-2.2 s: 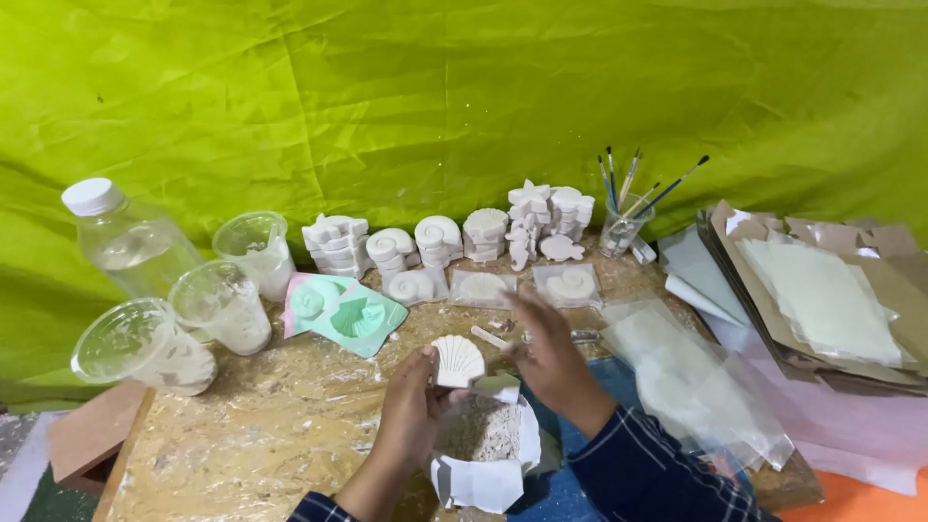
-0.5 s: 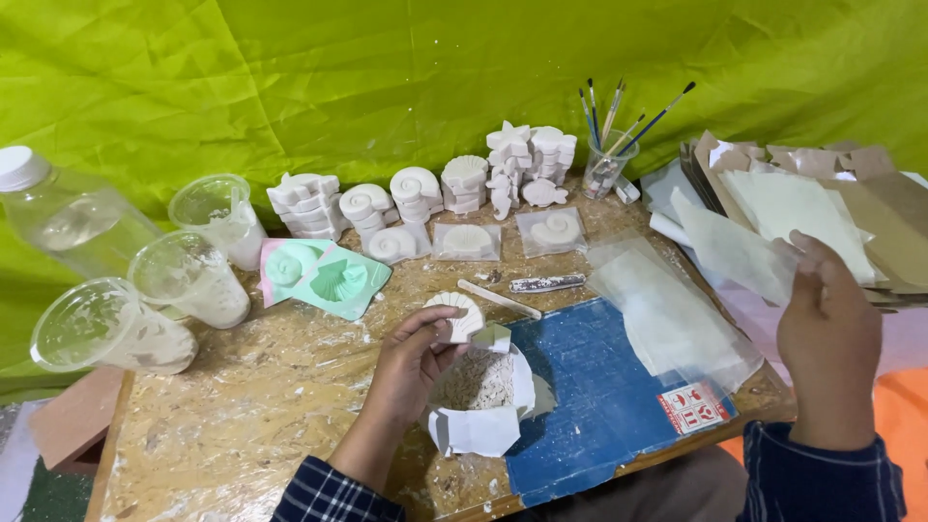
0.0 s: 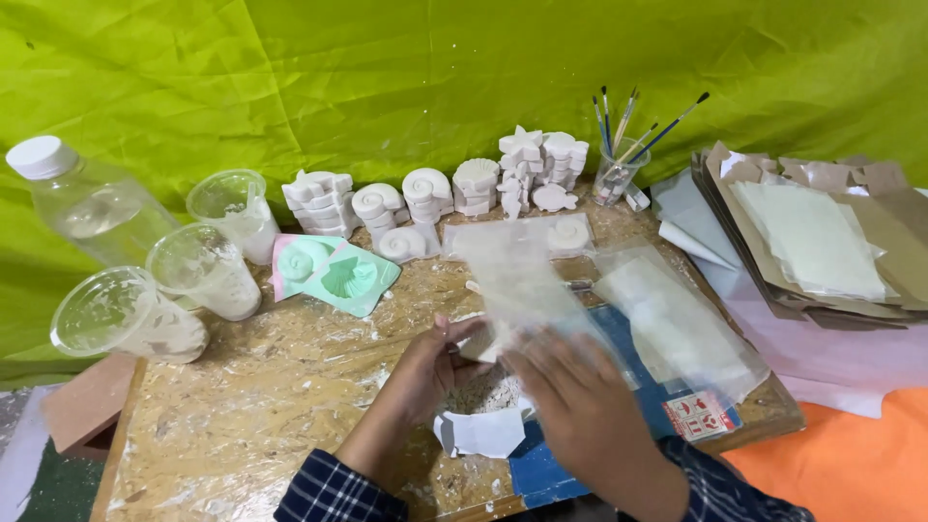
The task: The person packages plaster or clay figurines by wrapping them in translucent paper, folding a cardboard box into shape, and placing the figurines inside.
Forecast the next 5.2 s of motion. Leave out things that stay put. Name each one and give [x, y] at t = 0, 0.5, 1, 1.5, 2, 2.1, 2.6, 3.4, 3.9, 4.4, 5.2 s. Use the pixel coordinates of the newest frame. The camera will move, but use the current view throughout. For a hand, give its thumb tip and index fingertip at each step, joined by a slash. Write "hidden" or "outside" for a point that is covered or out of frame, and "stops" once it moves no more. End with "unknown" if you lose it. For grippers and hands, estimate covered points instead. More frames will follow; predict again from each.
white plaster scallop shell: [478, 338] [450, 310] [463, 309] [518, 293] [507, 352] [507, 353] [508, 357] [495, 287] [482, 308] [493, 325] [485, 339]
translucent wrapping bag: [525, 297] [476, 391] [484, 402] [475, 384] [474, 386] [476, 386] [458, 399] [489, 400] [485, 399] [495, 403] [481, 399]
left hand: [439, 315]/[486, 322] [448, 316]/[453, 326] [484, 336]/[476, 326] [451, 324]/[441, 298] [452, 325]/[452, 309] [465, 331]/[462, 312] [445, 331]/[446, 341] [480, 355]/[485, 355] [467, 344]/[474, 334] [454, 329]/[449, 347] [457, 323]/[451, 324]
right hand: [537, 389]/[508, 353] [481, 477]/[452, 403] [475, 315]/[469, 290] [531, 282]/[511, 269] [513, 337]/[488, 330] [514, 339]/[491, 330] [513, 341]/[492, 334] [508, 287]/[505, 253] [498, 306]/[494, 280] [500, 306]/[486, 294] [478, 320]/[475, 314]

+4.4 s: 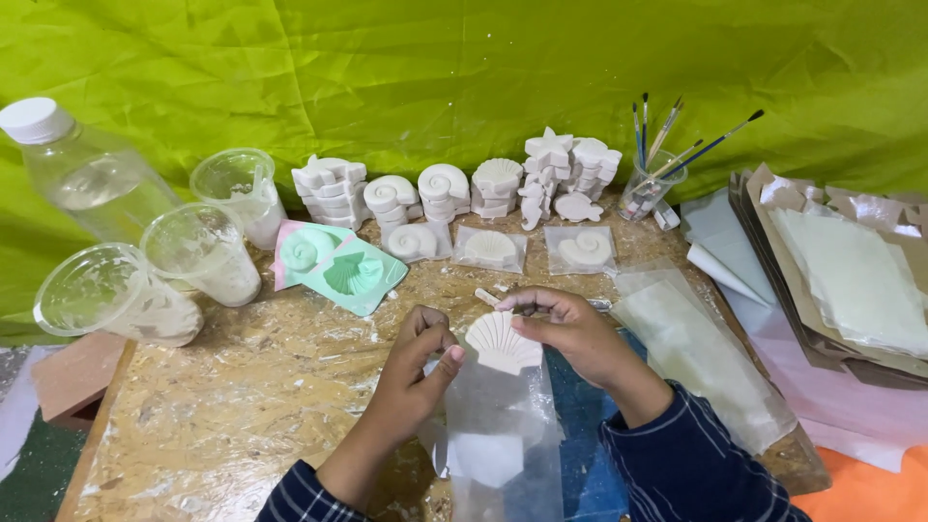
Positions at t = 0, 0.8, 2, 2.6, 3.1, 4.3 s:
white plaster scallop shell: [503, 342] [493, 357] [476, 339] [488, 344] [487, 359] [477, 354]
translucent wrapping bag: [500, 442] [484, 431] [484, 418] [467, 409] [475, 417] [482, 403]
left hand: [461, 347]/[453, 364] [465, 337]/[458, 337] [459, 332]/[461, 323] [466, 320]/[455, 307] [463, 339]/[474, 354] [450, 325]/[473, 321]
right hand: [513, 324]/[499, 307] [488, 336]/[485, 328] [488, 333]/[481, 315] [496, 318]/[490, 314] [512, 303]/[499, 314] [488, 347]/[480, 316]

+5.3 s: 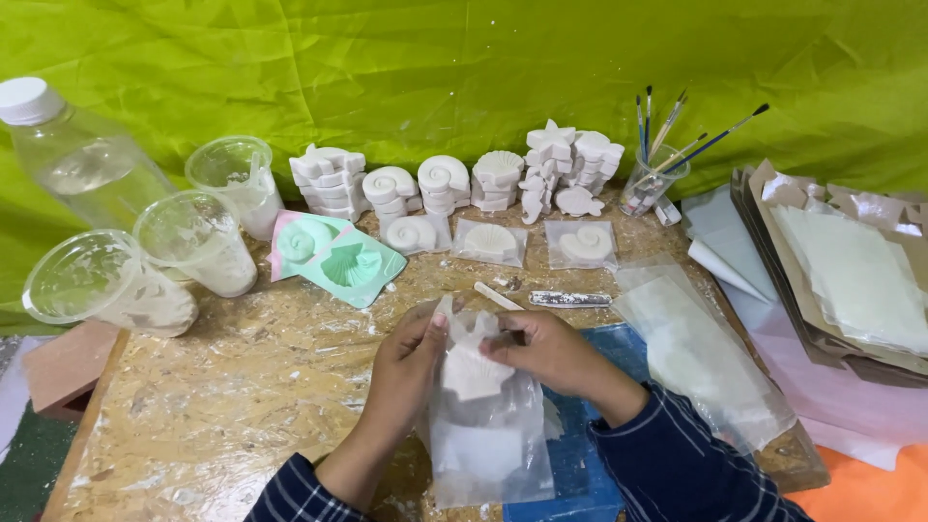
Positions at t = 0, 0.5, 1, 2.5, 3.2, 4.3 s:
white plaster scallop shell: [476, 367] [480, 336] [477, 352] [488, 336] [476, 372] [470, 337]
translucent wrapping bag: [486, 406] [482, 372] [485, 375] [488, 345] [475, 370] [479, 314]
left hand: [443, 316]/[467, 309] [471, 339]/[477, 319] [444, 315]/[463, 308] [467, 315]/[485, 311] [453, 316]/[468, 309] [432, 310]/[456, 311]
right hand: [484, 354]/[475, 340] [499, 304]/[510, 325] [502, 297]/[491, 300] [501, 300]/[496, 304] [474, 350]/[464, 329] [488, 323]/[490, 295]

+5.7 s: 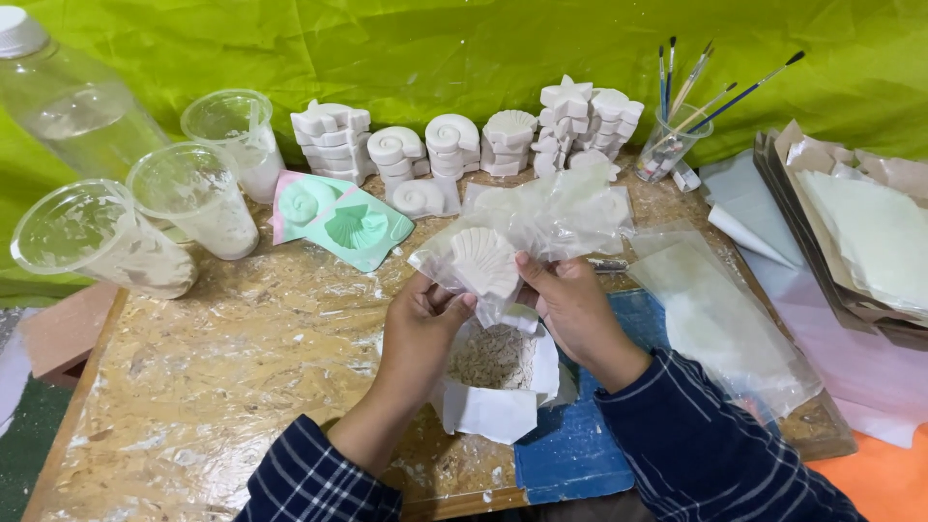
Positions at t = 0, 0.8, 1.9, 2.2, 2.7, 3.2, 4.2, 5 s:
white plaster scallop shell: [483, 262] [472, 289] [492, 325] [492, 296] [473, 268] [483, 279] [501, 278] [474, 273]
translucent wrapping bag: [515, 239] [500, 255] [502, 264] [534, 242] [532, 237] [494, 241] [507, 240] [484, 242]
left hand: [476, 296]/[459, 254] [471, 283]/[473, 273] [459, 263]/[480, 263] [504, 316]/[485, 265] [478, 280]/[471, 240] [476, 294]/[466, 262] [460, 278]/[462, 265] [455, 270]/[455, 258]
right hand: [515, 256]/[510, 244] [532, 273]/[532, 272] [517, 274]/[503, 271] [575, 229]/[551, 223] [617, 186]/[598, 194] [560, 209]/[573, 155] [523, 214]/[516, 224] [476, 278]/[484, 251]

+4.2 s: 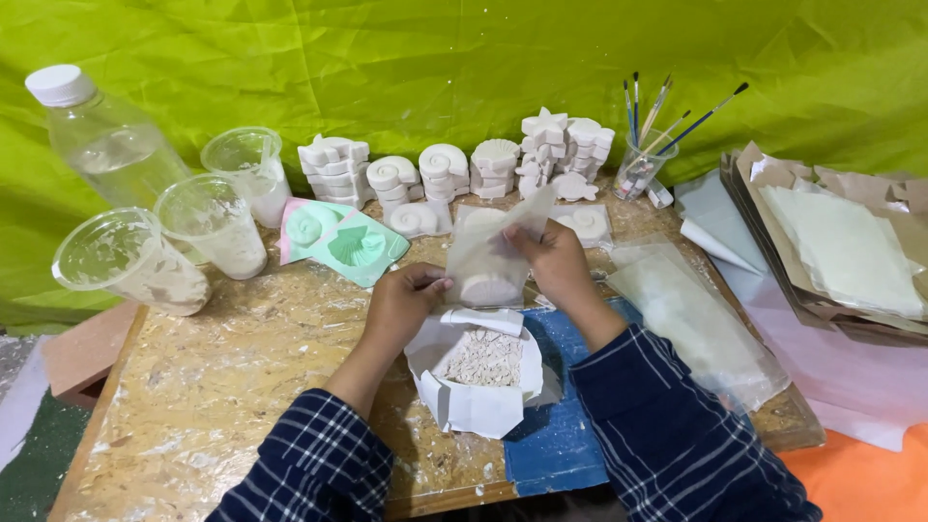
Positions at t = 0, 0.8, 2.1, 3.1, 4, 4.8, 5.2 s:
white plaster scallop shell: [486, 287] [462, 284] [458, 282] [461, 280] [455, 279] [488, 235] [484, 235]
translucent wrapping bag: [490, 252] [470, 255] [455, 244] [460, 274] [457, 278] [481, 249] [480, 252]
left hand: [449, 288]/[450, 277] [445, 281]/[444, 271] [428, 262]/[407, 232] [418, 254]/[423, 239] [396, 248]/[417, 269] [446, 315]/[427, 222] [470, 309]/[471, 283]
right hand: [502, 228]/[498, 238] [463, 288]/[472, 264] [484, 250]/[474, 246] [490, 250]/[483, 251] [489, 266]/[488, 242] [501, 233]/[498, 223] [501, 236]/[491, 239]

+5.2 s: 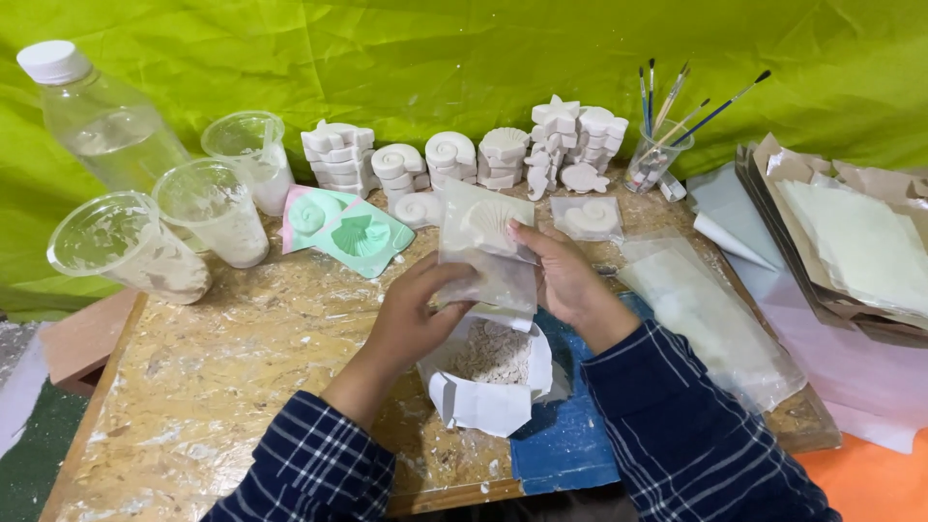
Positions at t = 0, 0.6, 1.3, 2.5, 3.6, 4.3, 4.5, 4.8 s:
white plaster scallop shell: [492, 226] [485, 243] [464, 281] [470, 265] [465, 258] [550, 212] stops
translucent wrapping bag: [487, 244] [482, 247] [455, 286] [459, 270] [457, 255] [548, 214] stops
white paper tray of plaster shavings: [486, 365] [486, 365] [486, 365] [486, 365] [486, 365] [490, 369] [481, 360] [446, 282]
left hand: [476, 302]/[478, 275] [470, 288]/[468, 268] [451, 267]/[444, 270] [427, 269]/[442, 258] [462, 271]/[438, 229] [477, 338]/[483, 296] [459, 306]/[465, 295] [393, 253]/[392, 245]
right hand: [509, 227]/[498, 231] [502, 234]/[485, 242] [481, 259]/[466, 264] [477, 273]/[510, 209] [472, 267]/[477, 248] [561, 216]/[582, 206] stops

